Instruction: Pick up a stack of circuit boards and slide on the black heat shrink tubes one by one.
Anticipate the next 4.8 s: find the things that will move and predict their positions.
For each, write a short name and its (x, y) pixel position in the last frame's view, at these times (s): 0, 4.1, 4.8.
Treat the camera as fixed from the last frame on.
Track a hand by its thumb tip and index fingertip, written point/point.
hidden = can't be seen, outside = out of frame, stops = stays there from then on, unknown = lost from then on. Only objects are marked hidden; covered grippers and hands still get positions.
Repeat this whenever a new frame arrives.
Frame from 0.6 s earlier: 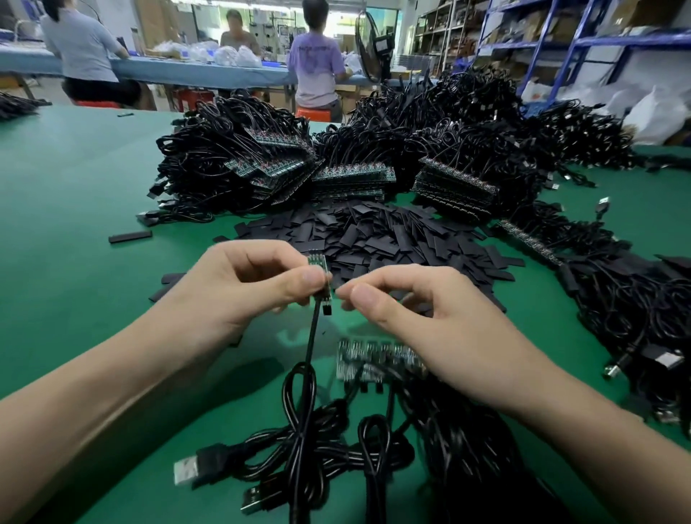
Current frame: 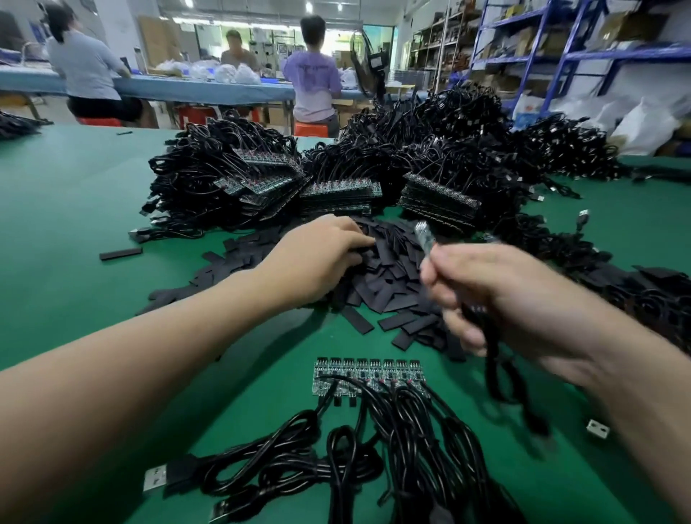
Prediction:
small circuit board with USB cable: (428, 240) (341, 331) (337, 334)
left hand: (361, 254)/(373, 236) (331, 338)/(340, 315) unknown
right hand: (426, 253)/(426, 289) (347, 328)/(336, 352) (344, 336)/(329, 341)

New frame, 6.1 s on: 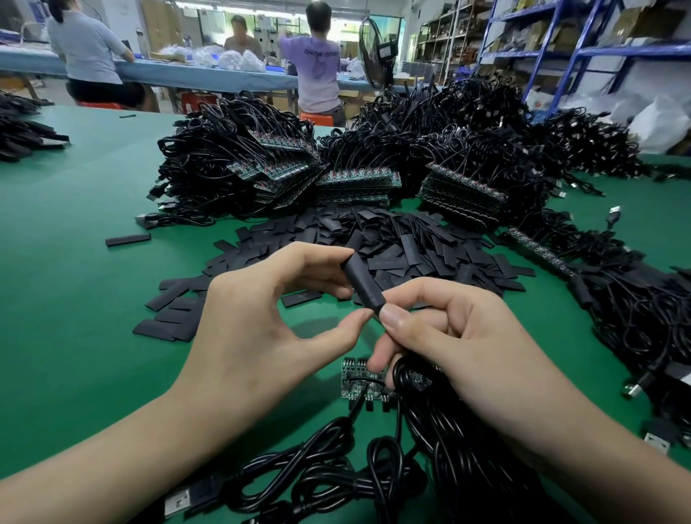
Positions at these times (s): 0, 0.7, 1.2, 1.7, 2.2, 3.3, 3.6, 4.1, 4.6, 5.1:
strip of circuit boards with cables: (373, 379) (406, 384) (389, 362) (407, 318) (405, 352) (389, 347) (365, 367) (388, 350) (381, 361) (395, 380)
small circuit board with USB cable: (375, 303) (618, 265) hidden hidden hidden hidden hidden hidden hidden hidden
small circuit board with USB cable: hidden hidden hidden hidden hidden hidden hidden (352, 334) (356, 339) (378, 313)
left hand: (366, 319)/(354, 256) (380, 401)/(402, 380) (378, 353)/(381, 353) (360, 334)/(371, 329) (365, 346)/(368, 333) (342, 312)/(351, 322) (359, 338)/(340, 333) (364, 331)/(345, 345) (372, 327)/(347, 365) (367, 286)/(333, 328)
right hand: (381, 304)/(372, 307) (633, 238)/(638, 236) (370, 334)/(378, 352) (391, 309)/(401, 310) (385, 379)/(376, 374) (387, 317)/(389, 378) (369, 344)/(362, 314) (370, 333)/(372, 337) (363, 339)/(363, 350) (350, 342)/(339, 343)

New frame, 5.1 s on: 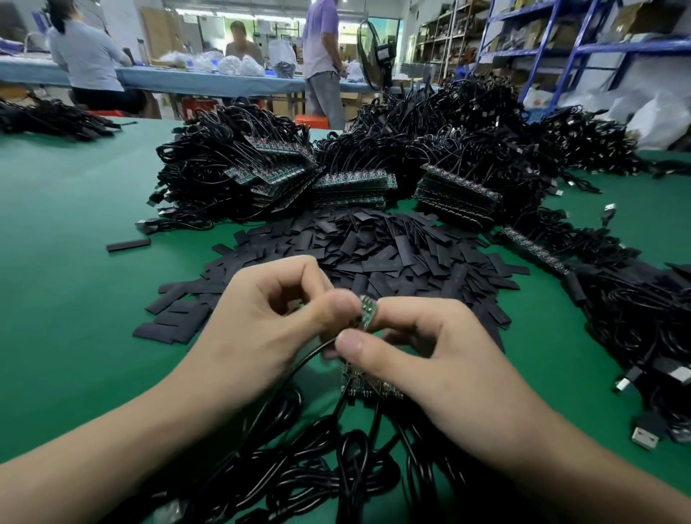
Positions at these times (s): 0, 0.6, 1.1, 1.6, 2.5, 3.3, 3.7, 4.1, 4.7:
small circuit board with USB cable: (365, 312) (429, 267) (424, 286) (387, 309) (371, 343) (376, 324) (372, 325) (372, 315) (371, 306)
black heat shrink tube: hidden hidden (367, 303) (364, 333) (342, 332) (343, 318) (347, 319) (344, 311) (356, 288)
left hand: (353, 286)/(323, 328) (376, 279)/(345, 275) (374, 298)/(361, 296) (379, 338)/(378, 319) (352, 349)/(352, 326) (363, 335)/(366, 309) (369, 335)/(372, 311) (361, 324)/(366, 300) (368, 318)/(347, 272)
right hand: (338, 341)/(329, 342) (427, 282)/(428, 320) (400, 296)/(454, 323) (376, 327)/(393, 343) (380, 341)/(399, 381) (383, 323)/(391, 326) (374, 331)/(382, 335) (379, 328)/(379, 329) (379, 321)/(381, 330)

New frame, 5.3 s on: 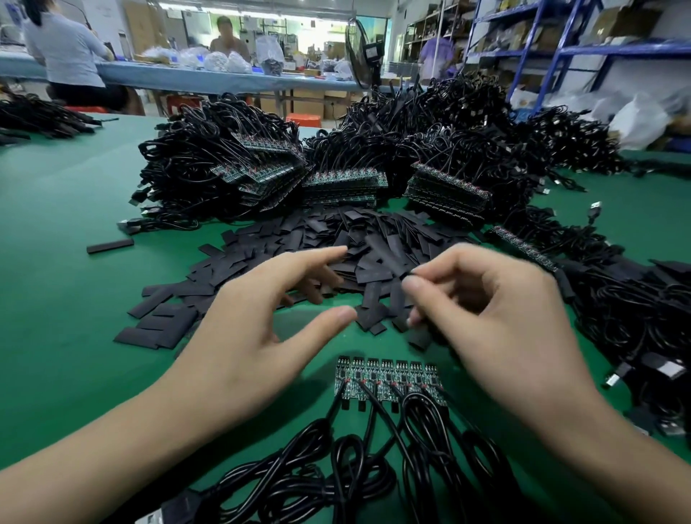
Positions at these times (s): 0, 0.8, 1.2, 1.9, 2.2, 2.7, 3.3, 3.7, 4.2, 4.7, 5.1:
strip of circuit boards with cables: (389, 380) (383, 365) (375, 364) (388, 386) stops
small circuit board with USB cable: (342, 378) (350, 348) (349, 343) (334, 290) (410, 239) (407, 281) (402, 293) (388, 300) (382, 311) (387, 309) (381, 326)
black heat shrink tube: hidden hidden hidden hidden hidden hidden (376, 313) (372, 331) (340, 310) (337, 307) (340, 319)
left hand: (362, 309)/(356, 257) (367, 386)/(365, 338) (363, 353)/(350, 359) (358, 312)/(321, 318) (347, 281)/(351, 304) (396, 320)/(377, 301) (376, 324)/(378, 310) (374, 349)/(377, 322) (351, 323)/(349, 299) (350, 318)/(348, 298) (351, 333)/(353, 309)
right hand: (404, 286)/(410, 296) (361, 341)/(369, 352) (360, 337)/(364, 350) (345, 342)/(332, 320) (407, 266)/(392, 300) (416, 282)/(422, 327) (397, 293)/(405, 319) (390, 312)/(398, 343) (404, 304)/(414, 347) (406, 303)/(425, 349) (397, 316)/(420, 360)

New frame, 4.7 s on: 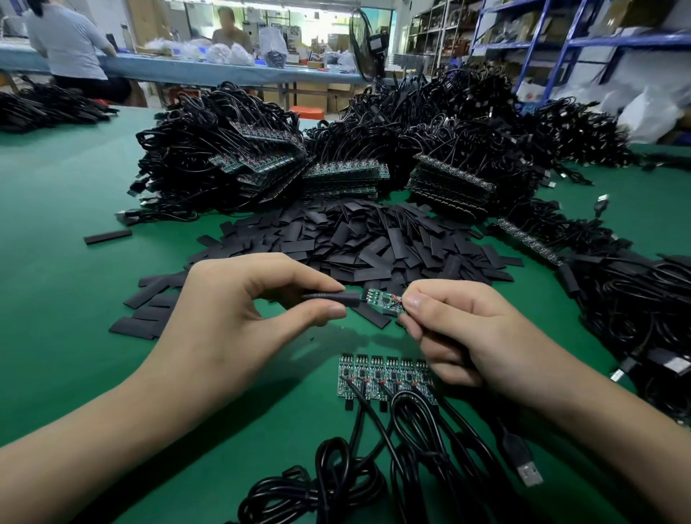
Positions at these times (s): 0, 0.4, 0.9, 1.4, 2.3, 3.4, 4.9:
strip of circuit boards with cables: (387, 378) (387, 378) (387, 378) (387, 378) (387, 378) (387, 378) (380, 355)
small circuit board with USB cable: (383, 301) (378, 318) (379, 335) (378, 322) (373, 314) (421, 265) hidden
black heat shrink tube: (331, 298) (335, 310) (352, 334) (349, 320) (350, 304) (407, 247) hidden
small circuit board with USB cable: (345, 376) (345, 376) (345, 376) (345, 376) (345, 376) (345, 376) (355, 344)
left hand: (345, 310)/(343, 289) (346, 325)/(349, 301) (365, 351)/(370, 321) (362, 328)/(364, 308) (369, 322)/(360, 281) (373, 341)/(377, 277) (290, 246)/(258, 323)
right hand: (404, 295)/(422, 342) (394, 308)/(417, 353) (378, 323)/(400, 374) (382, 322)/(390, 358) (382, 314)/(379, 340) (426, 273)/(428, 294) (361, 325)/(374, 351)

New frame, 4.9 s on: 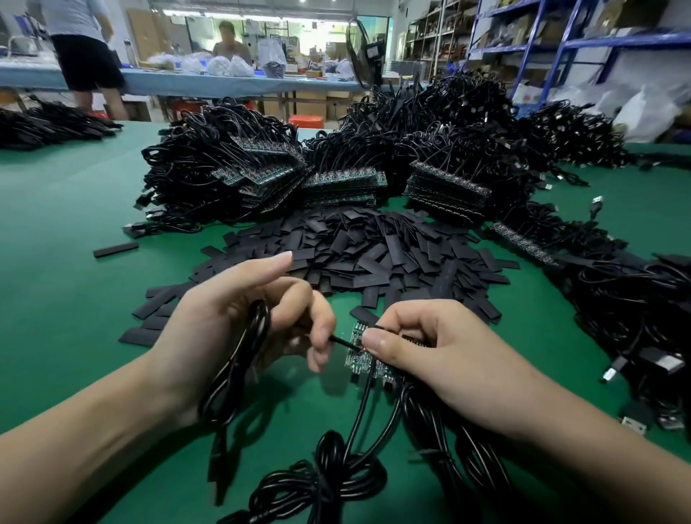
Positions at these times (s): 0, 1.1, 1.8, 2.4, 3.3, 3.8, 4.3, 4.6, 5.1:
strip of circuit boards with cables: (380, 359) (377, 367) (387, 386) stops
small circuit board with USB cable: (355, 348) (340, 344) (339, 400) (343, 362) (409, 311) (402, 303) (380, 315) (371, 329) (371, 345)
black heat shrink tube: hidden hidden hidden hidden (374, 316) (371, 318) (331, 316) (329, 321) (335, 340)
left hand: (291, 257)/(262, 330) (355, 331)/(322, 371) (338, 281)/(340, 344) (355, 340)/(335, 350) (382, 321)/(383, 314) (382, 305)/(384, 315) (349, 335)/(353, 310) (349, 337)/(351, 317) (353, 359)/(360, 333)
right hand: (360, 329)/(374, 354) (353, 340)/(358, 365) (363, 311)/(355, 335) (379, 296)/(359, 327) (402, 314)/(403, 349) (384, 309)/(393, 331) (383, 313)/(367, 333) (380, 327)/(376, 333) (380, 344)/(375, 350)

